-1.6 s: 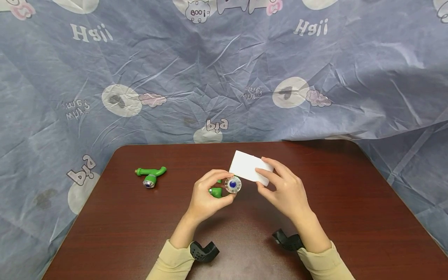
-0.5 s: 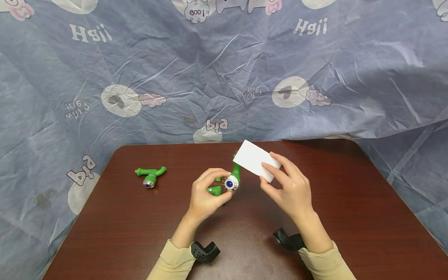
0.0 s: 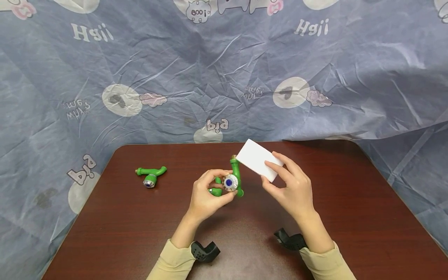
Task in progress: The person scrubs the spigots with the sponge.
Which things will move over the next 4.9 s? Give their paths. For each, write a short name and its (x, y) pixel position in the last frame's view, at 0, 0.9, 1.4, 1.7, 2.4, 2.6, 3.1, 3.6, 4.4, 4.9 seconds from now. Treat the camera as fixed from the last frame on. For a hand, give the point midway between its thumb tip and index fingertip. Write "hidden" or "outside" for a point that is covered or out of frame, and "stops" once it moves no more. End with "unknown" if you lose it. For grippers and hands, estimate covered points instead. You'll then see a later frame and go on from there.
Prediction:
white sponge: (258, 159) (250, 167) (249, 167) (247, 167) (246, 167) (243, 170) (243, 171) (246, 174) (249, 182) (260, 164)
green spigot: (234, 179) (231, 177) (229, 178) (227, 178) (225, 178) (230, 182) (241, 191) (222, 171) (218, 160) (212, 157)
left hand: (237, 184) (232, 180) (232, 181) (231, 180) (227, 177) (229, 178) (233, 180) (222, 175) (212, 169) (208, 168)
right hand: (271, 170) (264, 177) (262, 177) (261, 178) (261, 177) (258, 179) (257, 182) (262, 184) (266, 189) (276, 174)

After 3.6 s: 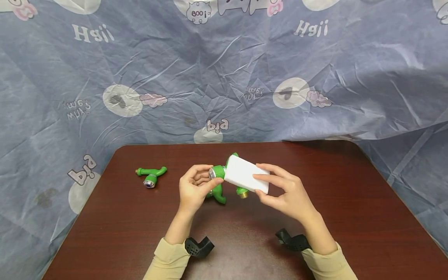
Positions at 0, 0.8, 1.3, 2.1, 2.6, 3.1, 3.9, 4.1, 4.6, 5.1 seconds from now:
white sponge: (246, 174) (249, 182) (260, 164) (267, 158) (269, 158) (269, 158) (267, 159) (267, 159) (265, 160) (250, 167)
green spigot: (222, 171) (218, 160) (212, 158) (250, 188) (250, 193) stops
green spigot: (217, 192) (217, 192) (217, 192) (217, 192) (217, 192) (217, 192) (217, 191) (217, 191) (221, 181) (236, 176)
left hand: (222, 175) (212, 169) (208, 168) (247, 195) (247, 197) (231, 180) (211, 187) (211, 189) (214, 181) (228, 178)
right hand: (262, 184) (266, 189) (276, 174) (282, 169) (284, 169) (284, 170) (282, 170) (282, 171) (279, 171) (264, 178)

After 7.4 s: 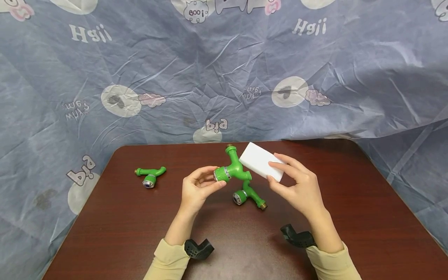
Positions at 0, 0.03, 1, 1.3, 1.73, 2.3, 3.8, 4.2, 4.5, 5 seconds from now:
white sponge: (261, 162) (260, 162) (261, 164) (258, 165) (251, 169) (264, 157) (258, 166) (253, 168) (255, 164) (250, 165)
green spigot: (234, 170) (234, 170) (230, 167) (228, 169) (227, 173) (240, 182) (237, 178) (237, 182) stops
left hand: (225, 176) (225, 177) (222, 175) (227, 180) (231, 181) (240, 189) (229, 179) (234, 181) (237, 184) (238, 184)
right hand: (275, 171) (274, 172) (277, 173) (273, 175) (269, 179) (277, 169) (273, 175) (268, 177) (268, 173) (263, 175)

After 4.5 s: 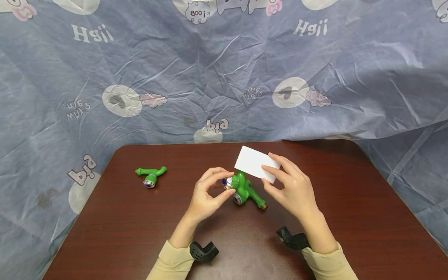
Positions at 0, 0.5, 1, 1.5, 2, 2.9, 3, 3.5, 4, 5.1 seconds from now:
white sponge: (256, 164) (251, 165) (245, 175) (247, 174) (254, 168) (242, 171) (244, 169) (245, 172) (245, 180) (250, 177)
green spigot: (237, 182) (237, 183) (224, 178) (225, 180) (226, 170) (226, 182) (227, 179) (222, 175) (221, 173) (215, 170)
left hand: (238, 184) (239, 184) (233, 178) (233, 180) (226, 174) (231, 179) (231, 178) (224, 176) (219, 172) (213, 168)
right hand: (269, 173) (264, 175) (261, 184) (262, 183) (268, 178) (256, 182) (258, 181) (260, 183) (259, 189) (264, 186)

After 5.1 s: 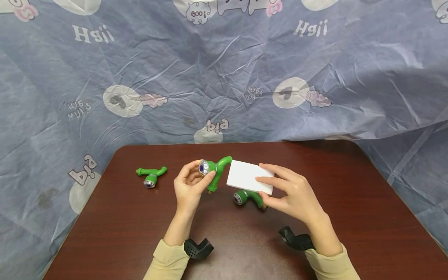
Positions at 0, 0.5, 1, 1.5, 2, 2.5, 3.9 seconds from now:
white sponge: (250, 177) (247, 175) (240, 177) (240, 177) (238, 177) (242, 177) (245, 174)
green spigot: (215, 170) (216, 174) (213, 183) (214, 180) (212, 180) (218, 177) (221, 178)
left hand: (213, 168) (222, 175) (232, 181) (230, 179) stops
right hand: (264, 186) (262, 185) (254, 187) (256, 185) (254, 187) (257, 186) (260, 184)

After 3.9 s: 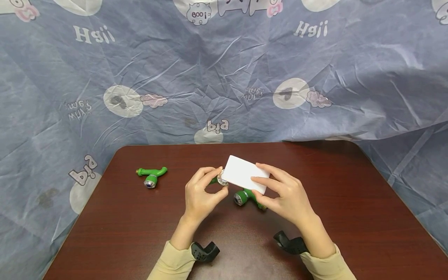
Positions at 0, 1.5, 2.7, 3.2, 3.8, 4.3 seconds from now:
white sponge: (245, 174) (243, 184) (254, 168) (255, 168) (253, 167) (258, 166)
green spigot: (221, 179) (218, 167) (203, 169) (201, 175) stops
left hand: (229, 178) (216, 169) (196, 170) (196, 174) stops
right hand: (260, 184) (258, 192) (269, 178) (269, 178) (268, 178) (270, 175)

